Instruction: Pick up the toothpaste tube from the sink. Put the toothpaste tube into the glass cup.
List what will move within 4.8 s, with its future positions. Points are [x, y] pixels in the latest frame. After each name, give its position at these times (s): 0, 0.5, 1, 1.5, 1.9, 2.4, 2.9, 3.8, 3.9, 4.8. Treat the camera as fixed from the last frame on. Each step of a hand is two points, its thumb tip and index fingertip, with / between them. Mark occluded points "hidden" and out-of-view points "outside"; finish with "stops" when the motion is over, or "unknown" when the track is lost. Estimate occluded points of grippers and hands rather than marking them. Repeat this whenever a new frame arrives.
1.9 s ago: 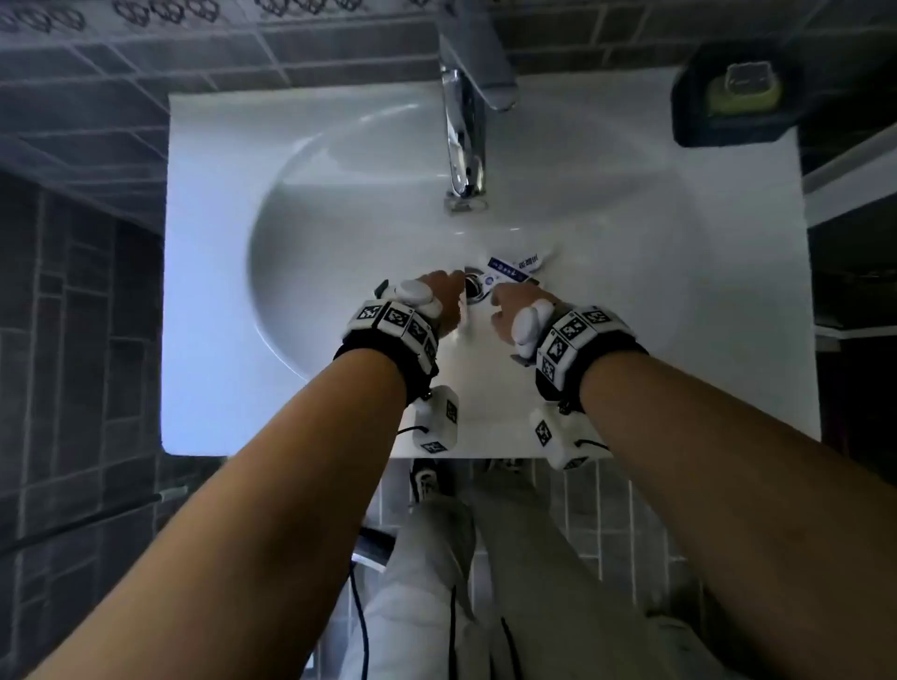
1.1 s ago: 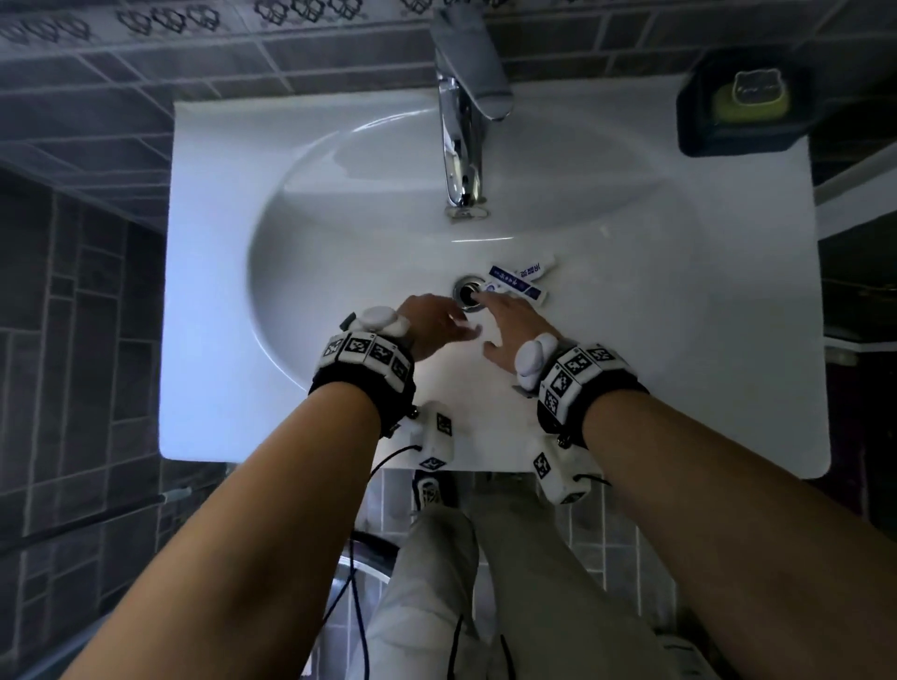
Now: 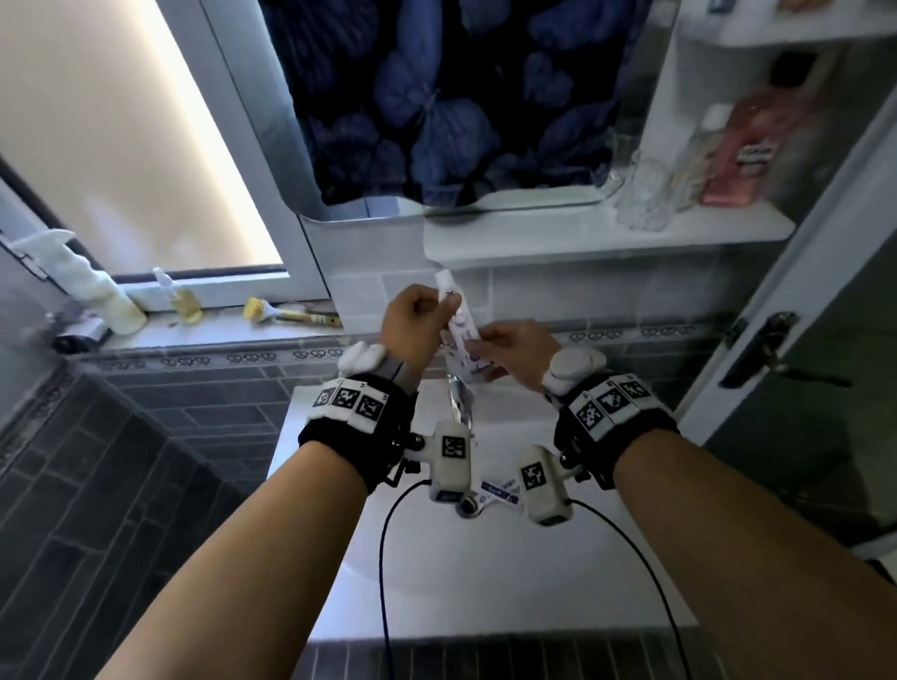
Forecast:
white toothpaste tube with blue lettering: [460, 325] [454, 332] [442, 300] [457, 292] [452, 308] [449, 309] [464, 307] [455, 307] [452, 308] [452, 317]
left hand: [456, 297]/[444, 311] [459, 334]/[456, 348] [437, 313]/[436, 320] [441, 318]/[443, 318] [446, 342]/[442, 348] [449, 340]/[445, 357] [461, 330]/[457, 351] [454, 321]/[447, 344] stops
right hand: [465, 346]/[464, 343] [454, 360]/[458, 359] [444, 329]/[447, 327] [449, 324]/[453, 326] [456, 347]/[457, 343] [459, 343]/[460, 342] [472, 328]/[466, 331] [465, 326]/[459, 328] [464, 326]/[457, 327] [458, 316]/[452, 322]

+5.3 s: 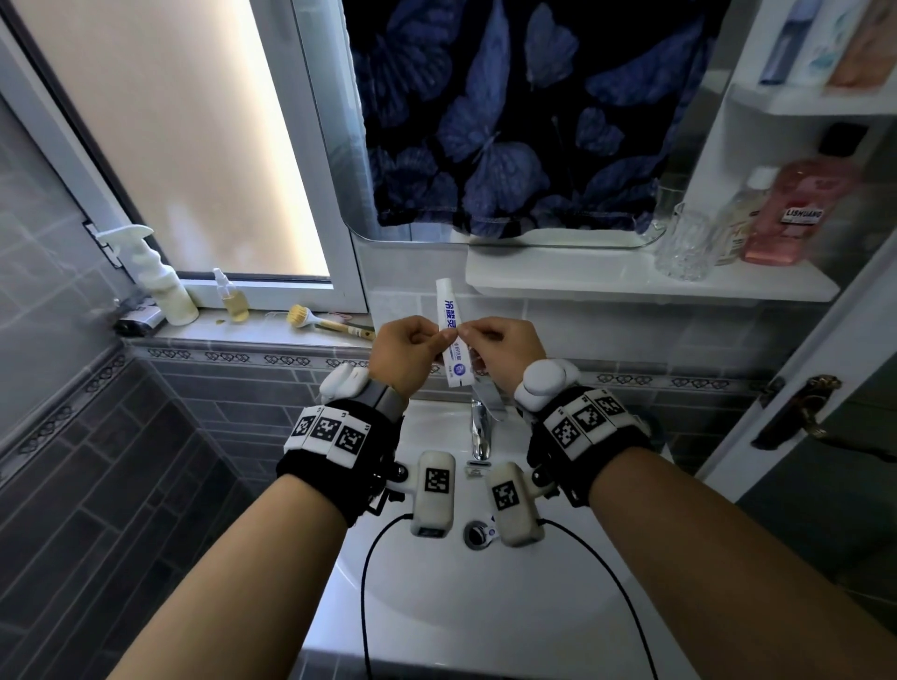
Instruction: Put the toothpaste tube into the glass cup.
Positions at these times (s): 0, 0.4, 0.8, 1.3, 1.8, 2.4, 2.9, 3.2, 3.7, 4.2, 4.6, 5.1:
white toothpaste tube with blue lettering: [453, 332] [458, 344] [453, 330] [458, 317] [440, 326] [447, 300] [443, 312] [457, 319] [479, 288] [535, 210] [606, 194] [649, 153]
left hand: [451, 334]/[441, 344] [458, 342]/[450, 356] [457, 344]/[450, 359] [461, 338]/[454, 347] [451, 340]/[453, 342] [458, 338]/[458, 340] [460, 340]/[462, 337] [472, 343]/[477, 337] [485, 318]/[492, 323] [543, 242]/[549, 237] [599, 216]/[608, 215] [654, 169]/[659, 167]
right hand: [466, 330]/[462, 331] [466, 338]/[462, 345] [463, 325]/[463, 332] [464, 322]/[468, 320] [459, 363]/[456, 346] [457, 350]/[465, 339] [477, 347]/[467, 331] [484, 348]/[480, 341] [492, 322]/[500, 309] [560, 246]/[552, 238] [607, 213]/[609, 217] [659, 177]/[694, 162]

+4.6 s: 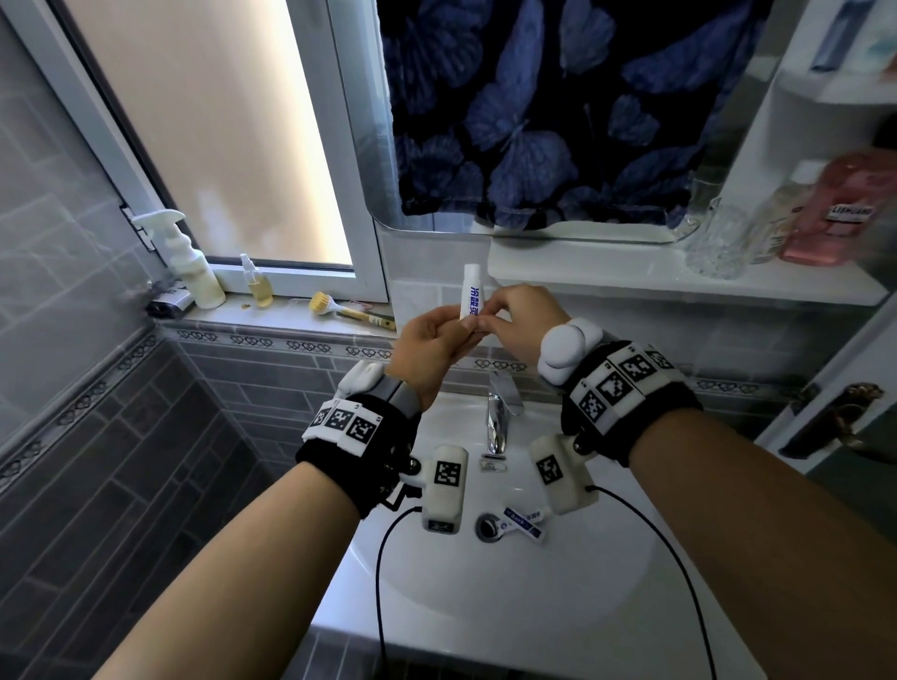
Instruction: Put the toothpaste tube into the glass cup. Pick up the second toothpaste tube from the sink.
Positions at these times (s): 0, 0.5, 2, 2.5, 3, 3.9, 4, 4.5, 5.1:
white toothpaste tube with blue lettering: [472, 299] [543, 255] [582, 355] [458, 517] [429, 544] [342, 568] stops
toothpaste tube with dark blue label: [521, 523] [521, 523] [521, 523] [521, 523] [521, 523] [521, 523] [521, 523] [521, 523] [359, 383]
left hand: [473, 323]/[480, 319] [506, 281]/[510, 280] [488, 395]/[483, 395] [442, 562]/[440, 555] [427, 574]/[419, 573] [395, 460]/[409, 451] [382, 444]/[398, 437] [354, 418]/[369, 411] [323, 382]/[331, 353]
right hand: [478, 319]/[480, 321] [512, 290]/[533, 276] [507, 377]/[507, 384] [458, 513]/[458, 536] [440, 582]/[439, 570] [456, 447]/[462, 443] [439, 432]/[445, 430] [417, 386]/[423, 390] [394, 376]/[402, 358]

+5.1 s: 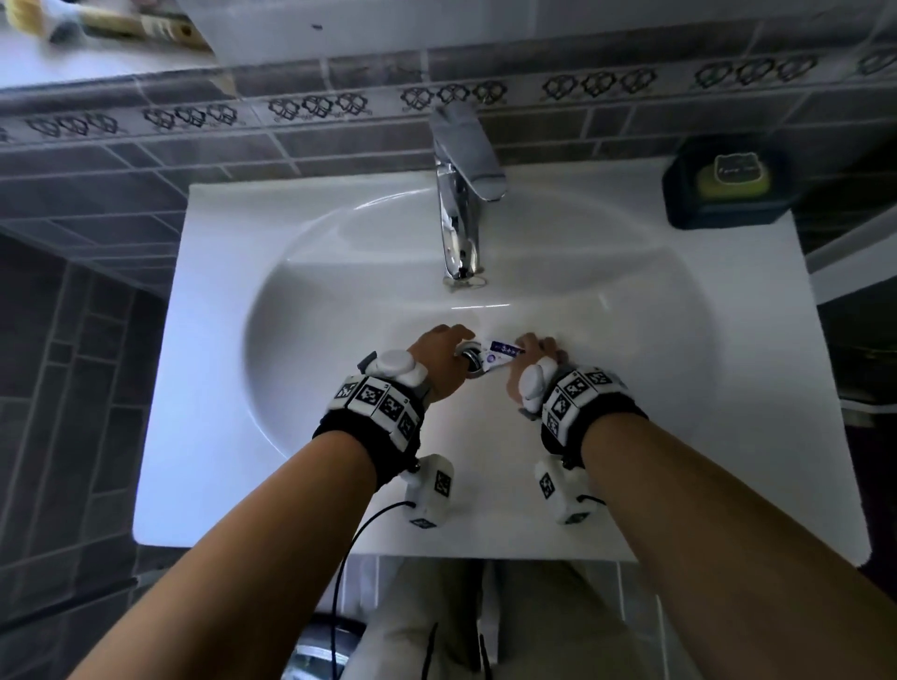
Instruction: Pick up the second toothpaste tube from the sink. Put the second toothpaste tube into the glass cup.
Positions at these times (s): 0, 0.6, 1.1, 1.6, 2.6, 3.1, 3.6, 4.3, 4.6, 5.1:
toothpaste tube with dark blue label: [510, 349] [459, 369] [451, 339] [438, 316] [465, 308] [477, 301] [473, 317] [454, 331] [460, 339] [460, 345]
left hand: [461, 356]/[467, 335] [458, 373]/[450, 373] [449, 320]/[434, 308] [438, 327]/[428, 330] [454, 342]/[453, 352] [464, 326]/[463, 344] [469, 341]/[467, 359] [455, 345]/[440, 371] [467, 349]/[456, 379] [465, 357]/[454, 380]
right hand: [514, 364]/[520, 351] [473, 366]/[475, 367] [455, 353]/[461, 361] [444, 348]/[445, 343] [464, 347]/[464, 354] [476, 339]/[476, 344] [485, 350]/[482, 353] [465, 361]/[461, 356] [472, 363]/[468, 363] [469, 360]/[470, 365]

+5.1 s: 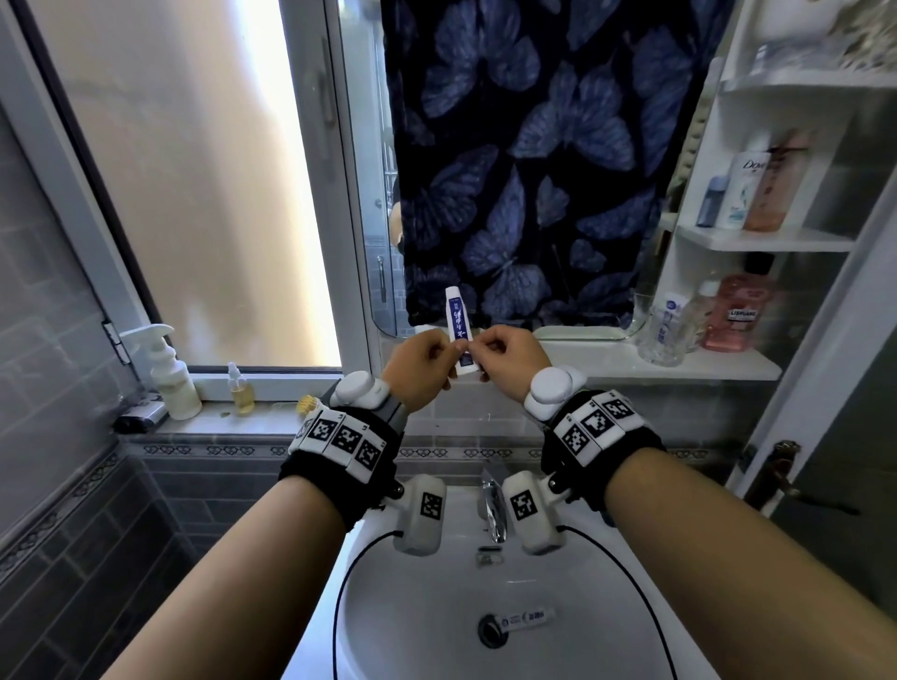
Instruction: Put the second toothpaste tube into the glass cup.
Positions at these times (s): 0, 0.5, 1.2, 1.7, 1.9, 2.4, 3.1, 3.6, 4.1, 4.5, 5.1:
toothpaste tube with dark blue label: [460, 329] [453, 334] [457, 322] [447, 323] [448, 313] [425, 304] [435, 284] [431, 282] [444, 281] [439, 288] [438, 310]
left hand: [465, 341]/[454, 365] [450, 347]/[443, 364] [458, 327]/[451, 349] [442, 326]/[436, 347] [444, 320]/[443, 340] [435, 321]/[441, 337] [447, 318]/[455, 322] [442, 318]/[448, 320] [446, 311]/[452, 319] [441, 310]/[443, 330] [442, 326]/[447, 332]
right hand: [469, 344]/[471, 349] [458, 342]/[455, 339] [465, 332]/[467, 340] [453, 327]/[447, 329] [455, 317]/[450, 320] [456, 331]/[451, 320] [459, 322]/[458, 321] [455, 317]/[456, 309] [459, 314]/[457, 313] [450, 320]/[465, 302] [456, 331]/[449, 322]

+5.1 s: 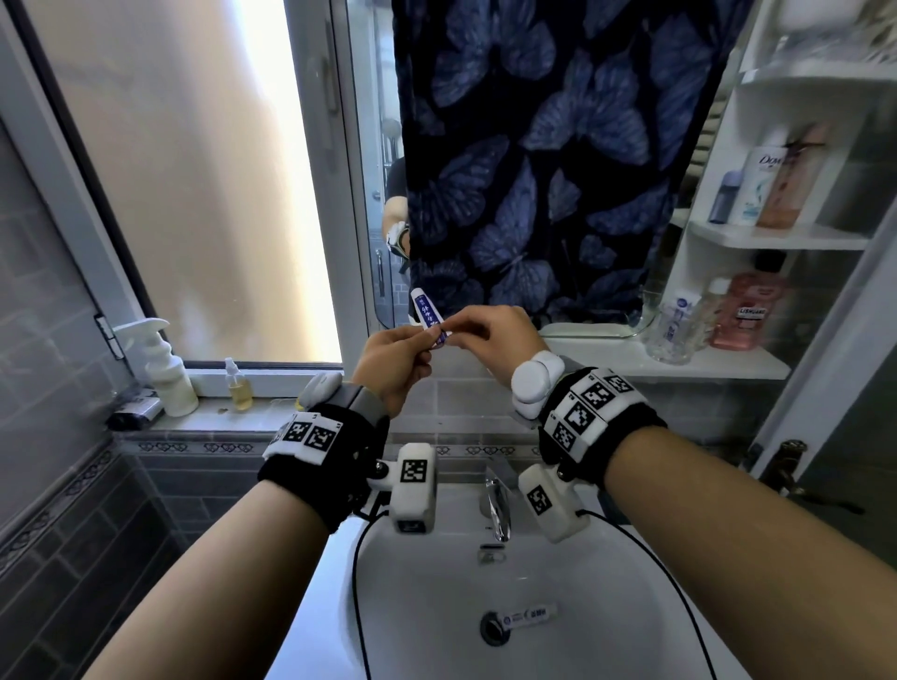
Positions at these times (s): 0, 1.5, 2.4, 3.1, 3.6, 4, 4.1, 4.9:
toothpaste tube with dark blue label: [429, 317] [472, 325] [594, 309] [655, 292] [677, 311] [659, 332] [636, 341] [514, 483]
left hand: [433, 333]/[438, 339] [470, 345]/[472, 356] [603, 306]/[599, 317] [646, 281]/[643, 291] [661, 321]/[646, 321] [656, 342]/[653, 336] [637, 351]/[633, 342] [494, 499]/[504, 489]
right hand: [448, 338]/[441, 329] [483, 343]/[486, 350] [598, 323]/[605, 329] [680, 312]/[669, 297] [698, 303]/[707, 299] [663, 326]/[662, 322] [640, 337]/[641, 335] [522, 475]/[522, 470]

